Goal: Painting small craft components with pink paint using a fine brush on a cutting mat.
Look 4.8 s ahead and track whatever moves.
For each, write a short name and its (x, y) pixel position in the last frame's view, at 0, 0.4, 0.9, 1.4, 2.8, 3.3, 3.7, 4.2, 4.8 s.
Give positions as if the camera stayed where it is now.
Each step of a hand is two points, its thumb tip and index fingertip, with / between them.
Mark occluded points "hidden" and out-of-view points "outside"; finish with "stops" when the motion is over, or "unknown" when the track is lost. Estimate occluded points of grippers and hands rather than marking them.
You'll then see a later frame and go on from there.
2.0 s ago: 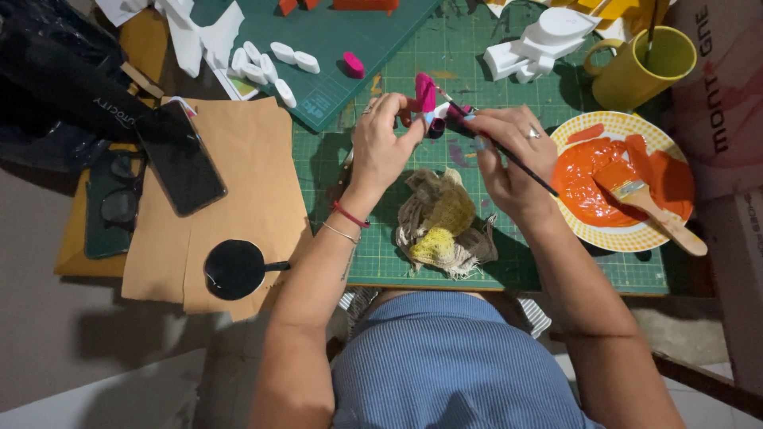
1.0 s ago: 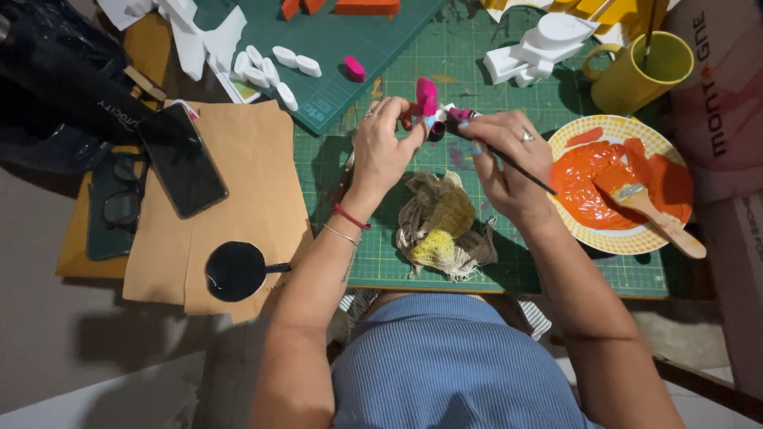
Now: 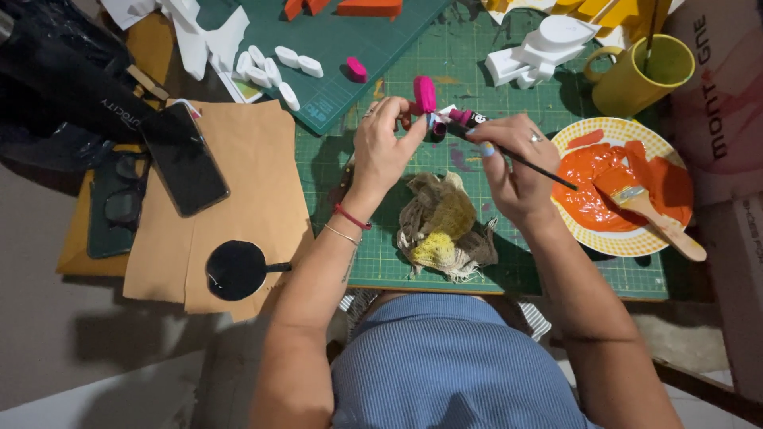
pink oval craft piece: (424, 94) (423, 93) (424, 93) (420, 92) (413, 93) stops
fine black paintbrush: (504, 151) (508, 143) (505, 149) (501, 146) (488, 156) (468, 167) (467, 172) (463, 167) (475, 165)
left hand: (425, 119)/(412, 122) (423, 121)/(412, 120) (424, 120)/(414, 120) (426, 118)/(413, 122) (412, 105)/(408, 127) stops
right hand: (486, 144)/(469, 135) (493, 138)/(482, 127) (484, 142)/(473, 135) (487, 140)/(474, 133) (478, 151)/(462, 144) (463, 158)/(445, 155) (461, 162)/(444, 162) (462, 161)/(443, 160) (463, 159)/(450, 155)

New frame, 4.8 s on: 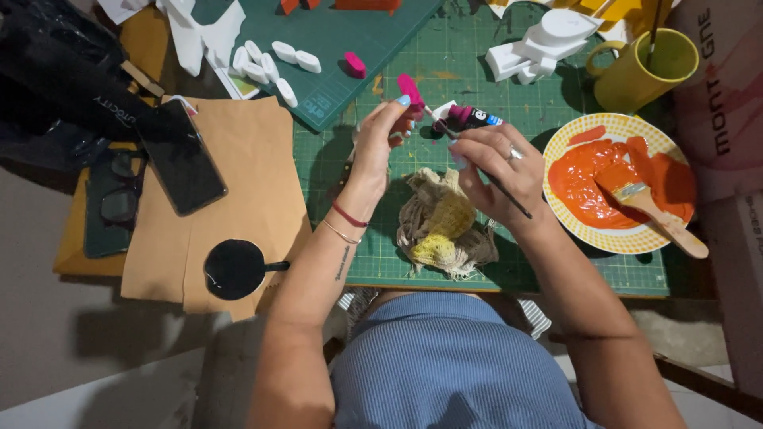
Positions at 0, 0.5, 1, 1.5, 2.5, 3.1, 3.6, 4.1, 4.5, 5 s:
pink oval craft piece: (410, 92) (411, 91) (417, 89) (415, 91) (349, 81) stops
fine black paintbrush: (477, 161) (483, 156) (497, 149) (494, 151) (500, 143) (499, 145) (497, 145) (407, 83) (386, 73) (388, 76)
left hand: (408, 97)/(417, 111) (408, 97)/(415, 111) (419, 103)/(414, 120) (416, 104)/(409, 122) (342, 83)/(330, 104) (339, 83)/(326, 103) (333, 88)/(330, 108) (340, 91)/(336, 107) (343, 80)/(334, 104) (331, 99)/(331, 105)
right hand: (465, 155)/(451, 150) (465, 151)/(454, 145) (486, 145)/(472, 139) (483, 144)/(470, 139) (486, 145)/(474, 131) (484, 144)/(471, 135) (475, 140)/(463, 134) (396, 85)/(385, 82) (378, 74)/(367, 75) (378, 76)/(368, 75)

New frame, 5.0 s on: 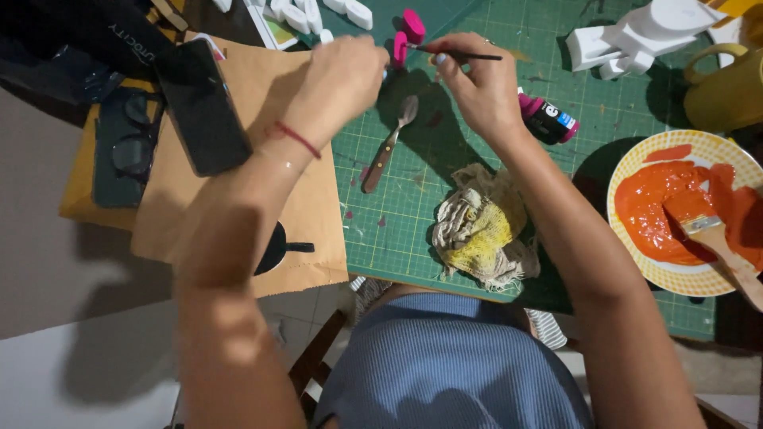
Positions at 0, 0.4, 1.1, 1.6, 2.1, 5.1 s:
fine black paintbrush: (454, 52) (458, 40) (441, 61) (439, 38) (455, 56) (661, 120)
white oval craft piece: (359, 14) (359, 14) (359, 14) (359, 14) (359, 14) (492, 23)
left hand: (376, 65)/(374, 72) (387, 103)/(394, 69) (386, 97)/(387, 84) (392, 104)/(400, 63) (392, 101)/(396, 69) (465, 39)/(479, 29)
right hand: (443, 52)/(429, 47) (440, 42)/(430, 38) (426, 61)/(413, 62) (429, 39)/(418, 32) (440, 55)/(427, 53) (676, 116)/(652, 111)

